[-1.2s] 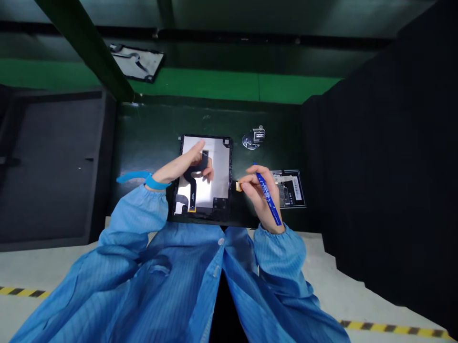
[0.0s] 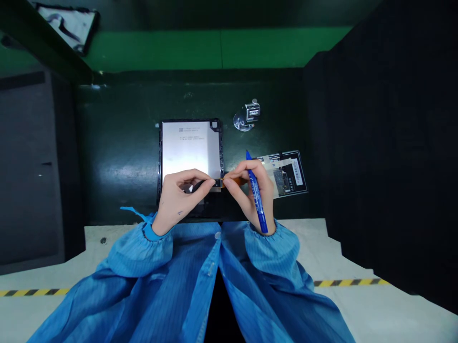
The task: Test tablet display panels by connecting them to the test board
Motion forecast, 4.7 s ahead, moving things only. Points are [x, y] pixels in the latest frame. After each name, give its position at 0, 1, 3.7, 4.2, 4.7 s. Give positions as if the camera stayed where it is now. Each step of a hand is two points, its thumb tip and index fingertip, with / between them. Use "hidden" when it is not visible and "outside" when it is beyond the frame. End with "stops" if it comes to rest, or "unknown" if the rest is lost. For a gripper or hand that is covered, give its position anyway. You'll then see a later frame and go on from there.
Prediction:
tablet display panel: [190, 167] [191, 171] [181, 181] [188, 185] [198, 189]
blue marker pen: [256, 193] hidden [295, 178] [293, 178] [296, 182]
clear protective film: hidden hidden [180, 172] [188, 177] [195, 182]
left hand: [212, 180]/[212, 186] [162, 183]/[161, 181] [153, 188]/[145, 176] [160, 191]/[151, 180] unknown

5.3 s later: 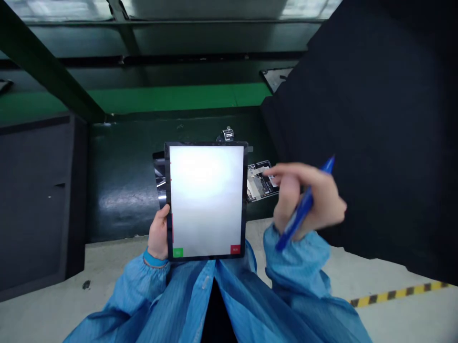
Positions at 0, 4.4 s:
tablet display panel: [206, 200] [219, 188]
blue marker pen: [304, 206] [268, 140]
clear protective film: [200, 195] [189, 146]
left hand: [170, 206]/[184, 201] [178, 193]/[183, 191]
right hand: [278, 175]/[264, 167] [264, 120]/[241, 109]

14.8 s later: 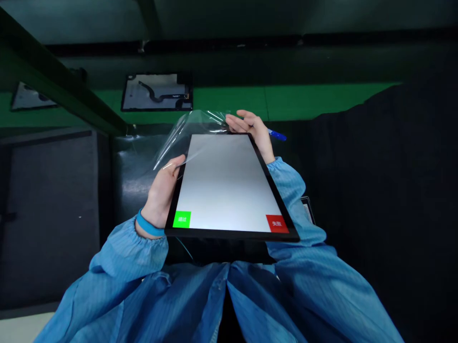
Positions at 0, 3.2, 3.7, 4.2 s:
tablet display panel: [225, 176] [199, 177] [199, 151] [204, 164]
blue marker pen: [268, 131] [261, 138] [310, 185] [302, 204]
clear protective film: [188, 138] [175, 135] [135, 148] [170, 162]
left hand: [185, 158]/[186, 146] [165, 155]/[176, 157] [158, 170]/[166, 165] [189, 190]/[183, 178]
right hand: [243, 116]/[240, 113] [241, 123]/[244, 100] [281, 146]/[275, 123] [280, 170]/[279, 145]

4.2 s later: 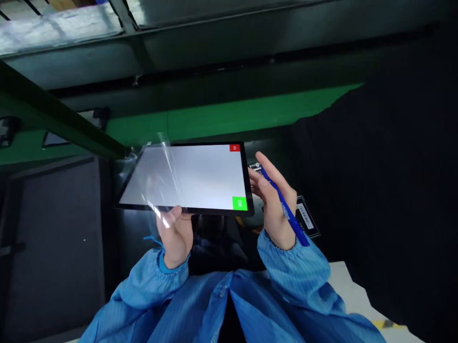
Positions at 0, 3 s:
tablet display panel: [192, 177] [228, 201]
blue marker pen: [283, 205] [294, 174]
clear protective film: [161, 179] [224, 195]
left hand: [180, 203]/[174, 192] [184, 200]/[180, 208]
right hand: [259, 175]/[258, 153] [269, 150]/[267, 144]

